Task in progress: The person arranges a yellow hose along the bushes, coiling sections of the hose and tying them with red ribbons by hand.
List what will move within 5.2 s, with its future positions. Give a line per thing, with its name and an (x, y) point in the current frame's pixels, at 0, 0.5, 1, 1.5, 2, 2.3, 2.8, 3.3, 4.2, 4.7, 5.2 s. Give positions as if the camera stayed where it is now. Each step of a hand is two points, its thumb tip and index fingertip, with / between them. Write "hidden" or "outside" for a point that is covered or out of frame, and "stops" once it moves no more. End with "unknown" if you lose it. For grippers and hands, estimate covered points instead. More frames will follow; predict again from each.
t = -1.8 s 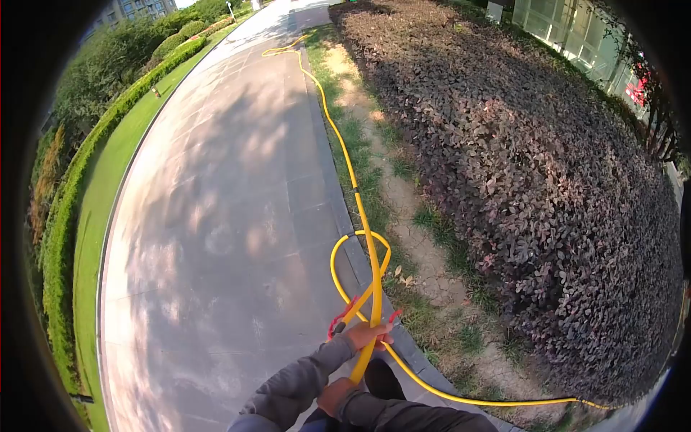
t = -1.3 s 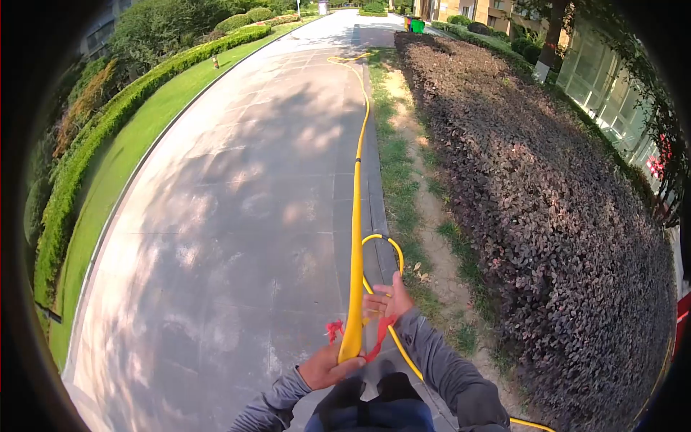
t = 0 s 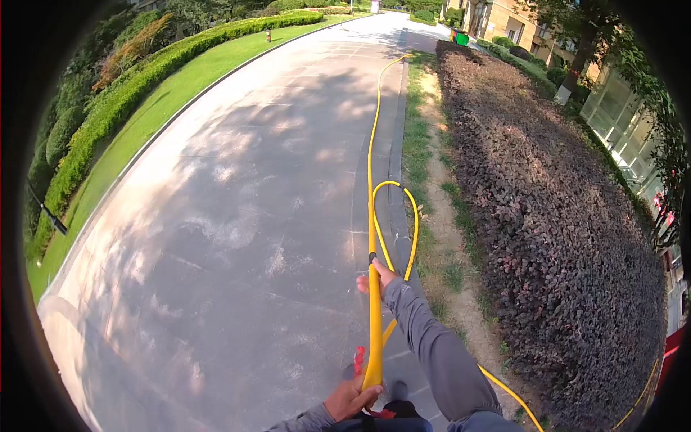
yellow hose: (375, 302) outside (508, 421) outside outside outside outside hidden hidden hidden hidden
red ribbon: (358, 360) (396, 429) outside outside outside outside hidden hidden outside hidden hidden
left hand: (380, 387)/(378, 391) outside outside outside outside unknown
right hand: (377, 261)/(369, 271) (567, 375)/(559, 370) outside outside outside outside outside unknown

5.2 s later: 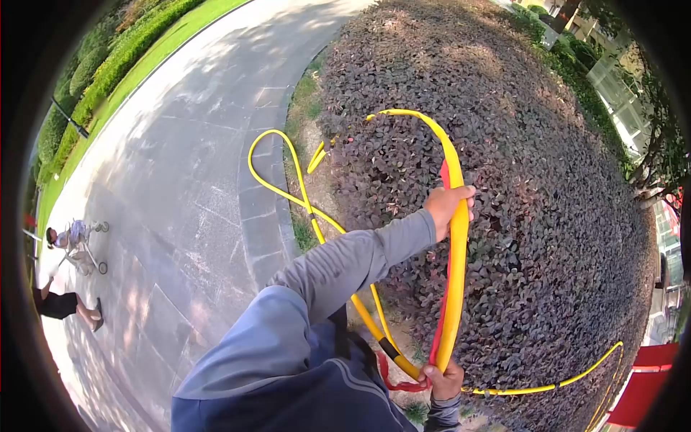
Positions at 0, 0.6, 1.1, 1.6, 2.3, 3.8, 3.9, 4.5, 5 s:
yellow hose: (458, 259) (310, 293) (255, 320) (653, 289) (530, 333) (406, 356) (408, 358) outside outside
red ribbon: (441, 319) (378, 352) (267, 332) (627, 295) (462, 301) (285, 386) (291, 418) (357, 431) outside
left hand: (472, 190)/(470, 197) (204, 190)/(207, 192) (183, 289)/(185, 292) unknown
right hand: (435, 363)/(429, 365) (403, 372)/(411, 358) (297, 352)/(304, 336) (612, 359)/(606, 349) (586, 315)/(582, 315) (449, 392)/(452, 385) (449, 395)/(451, 389) outside outside

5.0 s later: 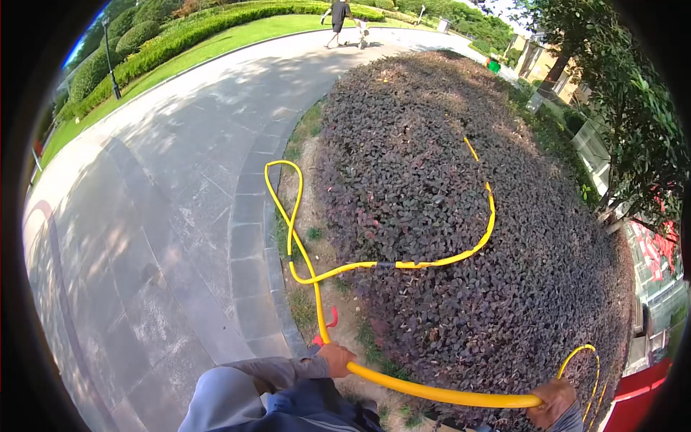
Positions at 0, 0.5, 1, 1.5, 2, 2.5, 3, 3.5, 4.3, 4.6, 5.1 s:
yellow hose: (410, 389) outside (501, 417) (540, 410) (607, 320) (627, 329) (596, 346) (570, 341) (543, 369) (590, 323) (615, 319)
red ribbon: (329, 322) outside (375, 410) (400, 407) (357, 374) outside (519, 421) (453, 408) (468, 412) (524, 394) (601, 378)
left hand: (352, 369)/(353, 362) outside/(454, 428) (445, 421)/(440, 416) (408, 382)/(405, 376) (393, 392)/(381, 387) (543, 409)/(536, 417) (526, 406)/(521, 410) (437, 428)/(433, 427) (465, 420)/(463, 417) (523, 408)/(519, 407) (610, 364)/(609, 343)
right hand: (533, 406)/(532, 400) outside (635, 396)/(648, 382) (622, 398)/(630, 390) unknown

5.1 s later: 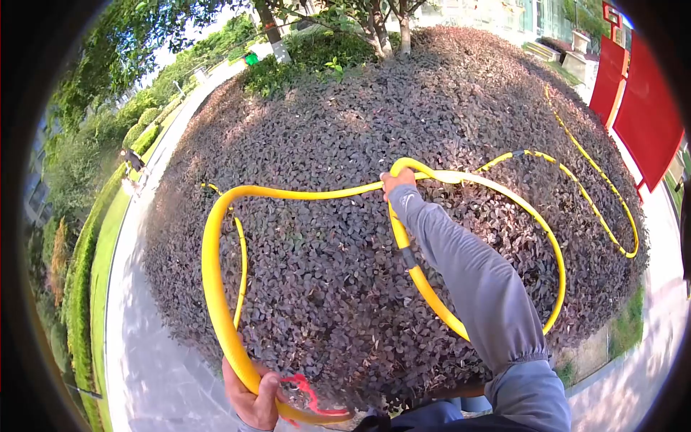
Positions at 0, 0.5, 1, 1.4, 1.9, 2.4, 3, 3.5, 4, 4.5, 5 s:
yellow hose: (345, 192) (461, 188) (537, 206) (530, 215) (391, 276) (392, 342) (301, 389) (278, 366) outside outside (547, 311)
red ribbon: (308, 394) (342, 355) (378, 309) (352, 316) (328, 322) (342, 366) (282, 404) outside (299, 431) outside (463, 393)
left hand: (274, 375)/(238, 344) (360, 368)/(355, 325) (391, 351)/(406, 310) (447, 311)/(467, 274) (336, 344)/(319, 334) (361, 364)/(377, 361) (298, 412)/(303, 410) (285, 428)/(278, 415) (280, 425)/(288, 418) outside (459, 390)/(466, 389)
right hand: (383, 175)/(392, 178) (353, 235)/(358, 229) (412, 54)/(427, 52) (416, 327)/(407, 322) (388, 300)/(392, 300) (394, 33)/(367, 87) (375, 219)/(367, 210) outside/(341, 426) outside outside (615, 377)/(621, 350)

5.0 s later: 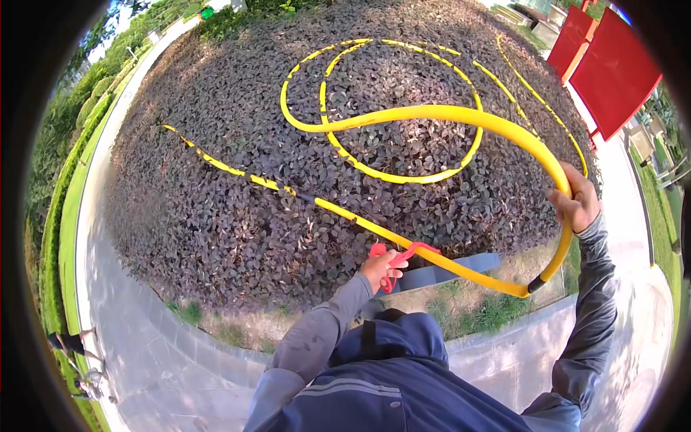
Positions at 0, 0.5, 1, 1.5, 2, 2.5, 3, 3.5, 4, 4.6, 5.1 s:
yellow hose: (443, 112) (427, 158) (455, 178) (389, 200) (421, 208) (438, 184) (420, 110) (420, 128) (421, 140) (431, 139) (431, 139)
red ribbon: (397, 257) (369, 253) (392, 220) (384, 237) (394, 199) (418, 177) (501, 81) (386, 201) (333, 280) (344, 334) (454, 322)
left hand: (392, 251)/(400, 255) (357, 261)/(363, 259) (387, 236)/(387, 226) (378, 253)/(371, 251) (395, 183)/(396, 173) (432, 154)/(420, 148) (496, 114)/(494, 103) (333, 238)/(329, 233) (282, 363)/(279, 357) (326, 391)/(331, 379) (503, 339)/(512, 338)
right hand: (554, 191)/(551, 166) (508, 198)/(510, 191) (509, 211)/(509, 206) (464, 222)/(460, 223) (464, 210)/(466, 208) (484, 180)/(484, 177) (524, 113)/(527, 114) (524, 133)/(524, 135) (508, 228)/(507, 227) (405, 415)/(405, 414) (466, 396)/(465, 393)

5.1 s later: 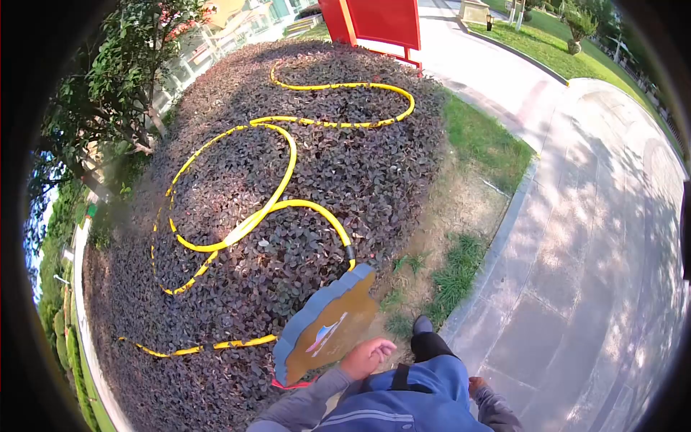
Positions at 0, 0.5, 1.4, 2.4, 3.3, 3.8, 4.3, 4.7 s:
red ribbon: (289, 384) (412, 208) (494, 108) (483, 52) (456, 36) (422, 21) (377, 14) (365, 17)
left hand: (378, 358)/(392, 350) (496, 200)/(512, 193) (501, 103)/(506, 115) (470, 41)/(472, 44) (450, 34)/(450, 35) (413, 13)/(413, 14) (380, 12)/(380, 12) (366, 16)/(367, 17)
right hand: (463, 386)/(461, 384) (456, 240)/(450, 239) (494, 119)/(490, 120) (497, 59)/(497, 62) (462, 36)/(462, 38) (431, 25)/(430, 28) (387, 16)/(385, 17) (369, 18)/(368, 20)

